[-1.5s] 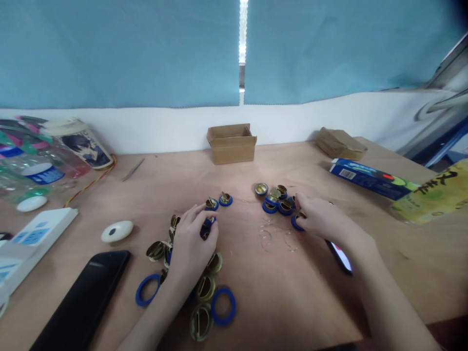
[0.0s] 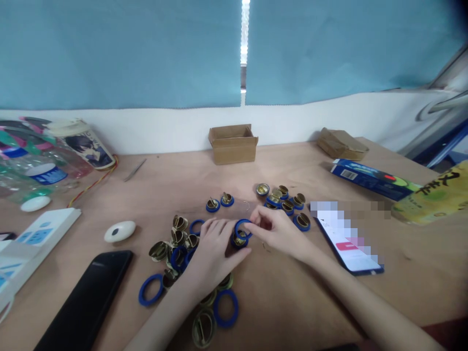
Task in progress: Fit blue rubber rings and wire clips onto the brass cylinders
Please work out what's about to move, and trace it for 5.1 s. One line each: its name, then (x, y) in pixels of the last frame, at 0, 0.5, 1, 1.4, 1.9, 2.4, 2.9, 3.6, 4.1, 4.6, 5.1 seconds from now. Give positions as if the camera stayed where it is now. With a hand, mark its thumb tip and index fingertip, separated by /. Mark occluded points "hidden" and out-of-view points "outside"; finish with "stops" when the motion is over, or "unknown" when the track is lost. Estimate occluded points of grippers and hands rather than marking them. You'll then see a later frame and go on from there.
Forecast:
brass cylinder: (239, 239) (239, 237) (237, 236) (238, 237) (238, 236) (238, 236) (239, 238) (240, 225) (239, 226) (239, 225) (242, 228)
blue rubber ring: (238, 242) (236, 240) (235, 239) (235, 240) (236, 239) (236, 239) (237, 240) (238, 223) stops
blue rubber ring: (242, 229) (239, 235) (239, 235) (239, 235) (240, 235) (240, 235) (240, 236) (237, 220) stops
left hand: (245, 247)/(243, 227) (241, 241)/(241, 231) (240, 241)/(239, 231) (240, 240)/(241, 228) (237, 242)/(238, 231) (238, 244)/(236, 232) (241, 245)/(236, 236) (235, 228)/(241, 215) (235, 226)/(244, 219) (232, 225)/(242, 218) (235, 229)/(244, 221)
right hand: (246, 226)/(252, 229) (243, 228)/(247, 230) (245, 234)/(243, 235) (246, 233)/(242, 232) (242, 239)/(241, 236) (243, 243)/(239, 234) (241, 241)/(243, 238) (251, 225)/(243, 226) (254, 229)/(242, 230) (249, 223)/(240, 221) (251, 228)/(244, 230)

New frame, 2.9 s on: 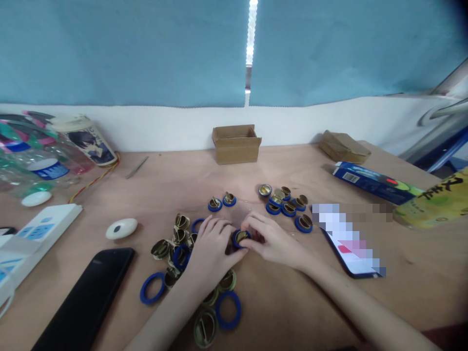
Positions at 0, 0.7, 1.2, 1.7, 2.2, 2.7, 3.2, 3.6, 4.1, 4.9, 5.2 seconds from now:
brass cylinder: (241, 238) (244, 224) (242, 226) (243, 225) (246, 228) (246, 228) (245, 228) (246, 228) (244, 230) (247, 225) (244, 222)
blue rubber ring: (240, 240) (242, 223) (242, 226) (242, 224) (244, 225) (244, 225) (244, 225) (244, 224) (243, 224) (247, 225) (241, 223)
blue rubber ring: (243, 236) (241, 220) (242, 222) (242, 220) (244, 220) (244, 221) (244, 220) (244, 219) (243, 220) (250, 224) (253, 217)
left hand: (243, 245)/(239, 236) (238, 228)/(244, 215) (238, 225)/(247, 219) (236, 225)/(246, 218) (239, 229)/(248, 221) (238, 229)/(245, 223) (237, 228)/(245, 222) (236, 225)/(244, 219) (234, 225)/(243, 223) (248, 239)/(238, 218) (244, 234)/(241, 211)
right hand: (244, 241)/(246, 238) (255, 226)/(246, 226) (258, 229)/(245, 230) (252, 223)/(243, 221) (255, 229)/(247, 230) (256, 231)/(245, 225) (255, 229)/(245, 226) (256, 228)/(246, 221) (253, 227)/(245, 229) (249, 233)/(243, 216) (254, 228)/(249, 213)

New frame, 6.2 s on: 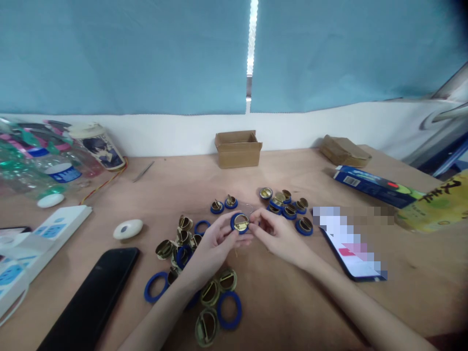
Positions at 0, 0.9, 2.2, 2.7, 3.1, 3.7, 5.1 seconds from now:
brass cylinder: (241, 223) (240, 226) (241, 232) stops
blue rubber ring: (239, 223) (239, 226) (241, 233) stops
thin wire clip: hidden hidden (267, 245) (267, 245) (265, 241) (257, 227) (245, 237)
left hand: (245, 229)/(242, 212) (246, 237)/(240, 210) (246, 242)/(243, 220) (247, 243)/(244, 221) (247, 241)/(243, 220) (250, 245)/(246, 221) (238, 239)/(246, 221)
right hand: (250, 225)/(249, 228) (263, 223)/(260, 218) (261, 237)/(268, 229) (262, 237)/(268, 231) (262, 235)/(268, 235) (257, 223)/(261, 231) (246, 243)/(254, 249)

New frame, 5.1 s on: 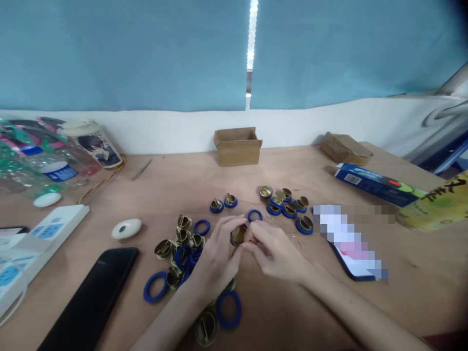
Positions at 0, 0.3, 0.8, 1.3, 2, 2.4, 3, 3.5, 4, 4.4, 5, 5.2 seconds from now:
brass cylinder: (238, 235) (240, 239) (239, 243) (241, 233) (246, 238) (238, 232) (245, 235) (284, 186) (305, 186) (304, 192) stops
blue rubber ring: (239, 233) (242, 235) (241, 234) (240, 234) (247, 238) (242, 230) (245, 237) (280, 185) (302, 187) (302, 193) (302, 196) (301, 197)
brass cylinder: (231, 284) (231, 284) (231, 284) (231, 284) (231, 284) (231, 284) (231, 284) hidden hidden hidden (227, 266) (227, 268)
left hand: (238, 239)/(246, 221) (236, 245)/(249, 227) (235, 248)/(249, 233) (242, 242)/(238, 222) (253, 249)/(243, 223) (244, 238)/(247, 218) (244, 244)/(248, 220) (248, 245)/(255, 237) (257, 263)/(263, 257) (254, 258)/(258, 259) (240, 267)/(232, 264) (240, 274)/(230, 264)
right hand: (246, 243)/(254, 250) (244, 247)/(247, 254) (245, 249)/(240, 252) (244, 237)/(251, 230) (246, 231)/(255, 224) (255, 223)/(259, 221) (248, 231)/(249, 236) (290, 186)/(290, 190) (311, 185)/(310, 188) (311, 189)/(309, 191) (291, 191)/(287, 191) (258, 222)/(249, 215)

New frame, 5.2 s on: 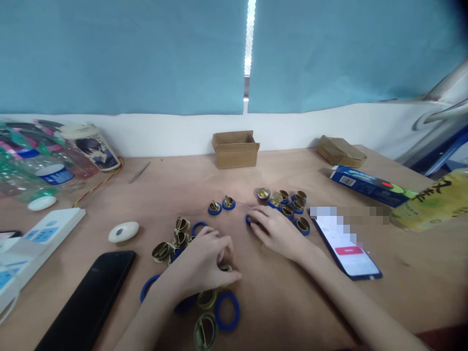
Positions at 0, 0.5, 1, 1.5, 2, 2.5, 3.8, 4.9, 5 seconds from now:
blue rubber ring: (250, 220) (251, 217) (237, 246) (238, 248) (237, 247) (238, 247) (243, 220) (241, 228) (243, 229)
brass cylinder: (225, 269) (232, 257) (237, 248) (239, 249) (238, 248) (239, 248) (244, 225) (242, 235) (244, 237)
left hand: (238, 276)/(228, 266) (245, 269)/(233, 252) (242, 264)/(239, 226) (238, 265)/(239, 233) (231, 259)/(241, 239) (236, 244)/(235, 251) (230, 229)/(236, 223) (232, 234)/(241, 233) (234, 236)/(242, 237)
right hand: (256, 223)/(247, 217) (257, 225)/(244, 216) (240, 258)/(233, 243) (242, 260)/(239, 247) (242, 263)/(244, 246) (239, 265)/(240, 246) (248, 234)/(244, 229) (249, 234)/(245, 234) (250, 233)/(246, 234)

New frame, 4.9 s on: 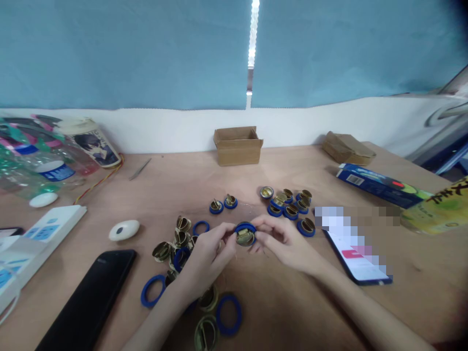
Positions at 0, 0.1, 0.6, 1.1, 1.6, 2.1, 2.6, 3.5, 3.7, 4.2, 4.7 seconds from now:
brass cylinder: (245, 237) (248, 239) (248, 240) (246, 228) (246, 231) (248, 232) (249, 227) (238, 229) (239, 231) (239, 230) (242, 233)
left hand: (235, 235)/(244, 234) (236, 237)/(245, 238) (238, 235)/(247, 241) (242, 234)/(244, 219) (242, 237)/(246, 229) (246, 242)/(247, 225) (247, 236)/(247, 220) (246, 240)/(237, 220) (247, 242)/(239, 220) (247, 241)/(240, 220) (249, 243)/(245, 223)
right hand: (253, 236)/(248, 235) (253, 234)/(249, 235) (255, 233)/(252, 239) (254, 230)/(245, 222) (257, 236)/(247, 223) (256, 240)/(246, 224) (257, 238)/(248, 216) (272, 224)/(268, 217) (268, 249)/(267, 230) (272, 246)/(271, 236) (270, 235)/(272, 239)

